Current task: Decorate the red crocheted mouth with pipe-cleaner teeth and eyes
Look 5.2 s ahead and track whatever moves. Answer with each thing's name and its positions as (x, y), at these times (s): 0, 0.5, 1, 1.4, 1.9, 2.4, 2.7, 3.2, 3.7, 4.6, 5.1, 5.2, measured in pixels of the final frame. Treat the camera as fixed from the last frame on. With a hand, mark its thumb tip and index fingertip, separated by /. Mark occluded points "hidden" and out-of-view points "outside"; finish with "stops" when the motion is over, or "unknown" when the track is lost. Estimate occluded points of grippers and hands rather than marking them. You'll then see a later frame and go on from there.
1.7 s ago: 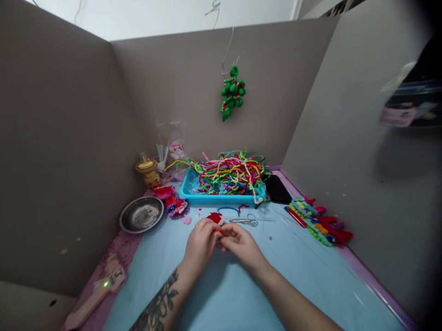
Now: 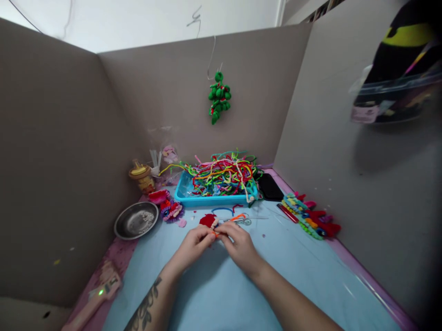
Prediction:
left hand: (216, 235)/(215, 247) (216, 244)/(218, 252) (213, 237)/(215, 238) (216, 242)/(216, 242) (214, 231)/(216, 236) (212, 230)/(215, 232) (214, 232)/(217, 232) (212, 229)/(217, 231) (212, 228)/(218, 228) (211, 234)/(217, 229) (210, 231)/(215, 233) (210, 231)/(215, 234)

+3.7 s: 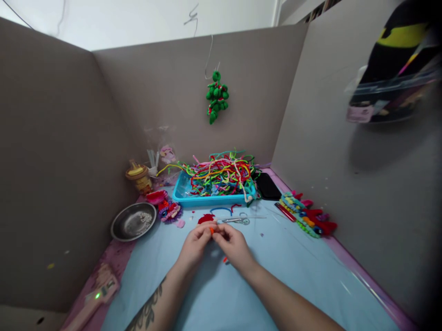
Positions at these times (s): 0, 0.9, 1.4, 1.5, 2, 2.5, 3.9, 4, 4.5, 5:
orange pipe cleaner coil: (212, 230) (212, 235) (211, 232) (211, 233) (212, 235) (213, 226) (203, 233) (204, 236) (206, 233) (208, 232)
left hand: (211, 228)/(216, 228) (209, 235)/(215, 229) (208, 232)/(214, 233) (209, 231)/(214, 235) (207, 229)/(212, 239) (204, 227)/(212, 226) (201, 233)/(200, 238) (199, 235)/(199, 239) (200, 234)/(199, 236) (203, 235)/(193, 233)
right hand: (214, 234)/(213, 236) (216, 243)/(211, 242) (216, 236)/(215, 240) (216, 236)/(215, 241) (211, 241)/(219, 247) (214, 232)/(218, 237) (221, 228)/(220, 220) (227, 220)/(228, 213) (230, 217)/(231, 213) (246, 214)/(242, 215)

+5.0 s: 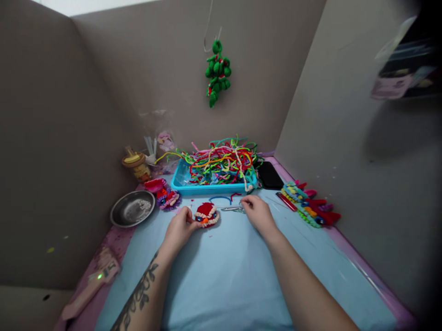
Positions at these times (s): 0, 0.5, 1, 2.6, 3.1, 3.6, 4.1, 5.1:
orange pipe cleaner coil: (205, 221) (205, 221) (207, 223) hidden (188, 219) (182, 226) (217, 235) (216, 249)
small metal scissors: (235, 209) (236, 208) (235, 209) hidden (238, 211) (238, 217) (231, 213) (220, 235)
right hand: (245, 203)/(241, 204) (251, 208)/(245, 208) (208, 247)/(211, 240) unknown

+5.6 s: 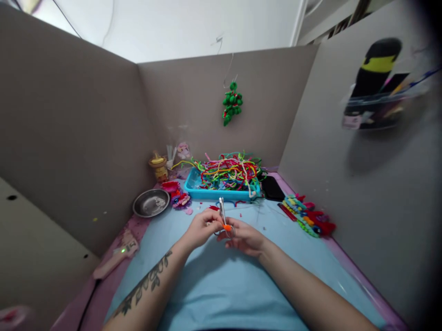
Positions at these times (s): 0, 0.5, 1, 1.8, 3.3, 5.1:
orange pipe cleaner coil: (227, 227) (212, 218) (208, 217) (208, 222) (204, 231) (202, 229)
small metal scissors: (224, 218) (221, 233) (217, 239) (216, 244) (211, 253) (213, 249)
left hand: (222, 224)/(221, 228) (209, 219)/(208, 225) (203, 221)/(204, 225) (200, 226)/(203, 227) (202, 231)/(201, 235) (201, 232)/(198, 238)
right hand: (227, 232)/(219, 224) (214, 245)/(220, 243) (215, 254)/(222, 250) (214, 254)/(221, 256) (213, 273)/(206, 271) (216, 263)/(220, 266)

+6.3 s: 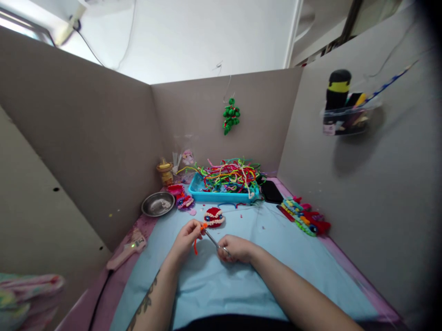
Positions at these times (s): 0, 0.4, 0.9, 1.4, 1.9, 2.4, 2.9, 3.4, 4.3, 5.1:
orange pipe cleaner coil: (204, 226) (205, 225) (212, 231) (216, 231) (218, 232) stops
small metal scissors: (215, 242) (215, 242) (216, 240) (245, 214) (238, 217) stops
short orange pipe cleaner strand: hidden hidden (199, 228) (187, 224) stops
left hand: (202, 226)/(201, 233) (206, 227)/(202, 234) (201, 226)/(199, 233) (212, 235)/(216, 232) (218, 234)/(219, 235) (219, 228)/(217, 234) (219, 229)/(218, 239) (218, 233)/(218, 241) (217, 228)/(215, 236) (216, 228)/(211, 231)
right hand: (221, 257)/(223, 260) (219, 256)/(223, 259) (216, 253)/(223, 258) (244, 218)/(245, 223) (247, 221)/(244, 222) (220, 230)/(215, 226) (220, 231)/(219, 235) (220, 233)/(218, 237) (219, 232)/(215, 230) (221, 233)/(217, 230)

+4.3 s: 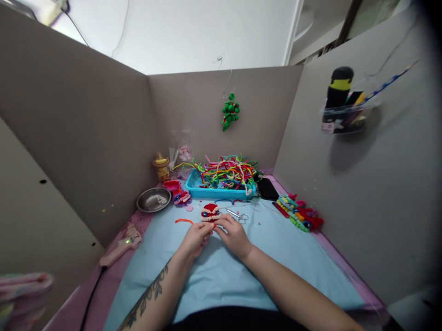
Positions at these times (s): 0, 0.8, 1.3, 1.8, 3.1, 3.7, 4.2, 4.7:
orange pipe cleaner coil: (214, 226) (217, 226) (215, 228) (217, 228) (214, 238) stops
short orange pipe cleaner strand: (184, 221) (184, 221) (184, 221) (184, 221) (209, 224) (216, 231) (217, 222) (216, 223)
left hand: (215, 224)/(212, 232) (214, 224)/(208, 227) (215, 227)/(207, 224) (203, 217)/(198, 214) (202, 221)/(204, 223) (211, 230)/(215, 229) (214, 225)/(218, 226) (218, 225)/(219, 227)

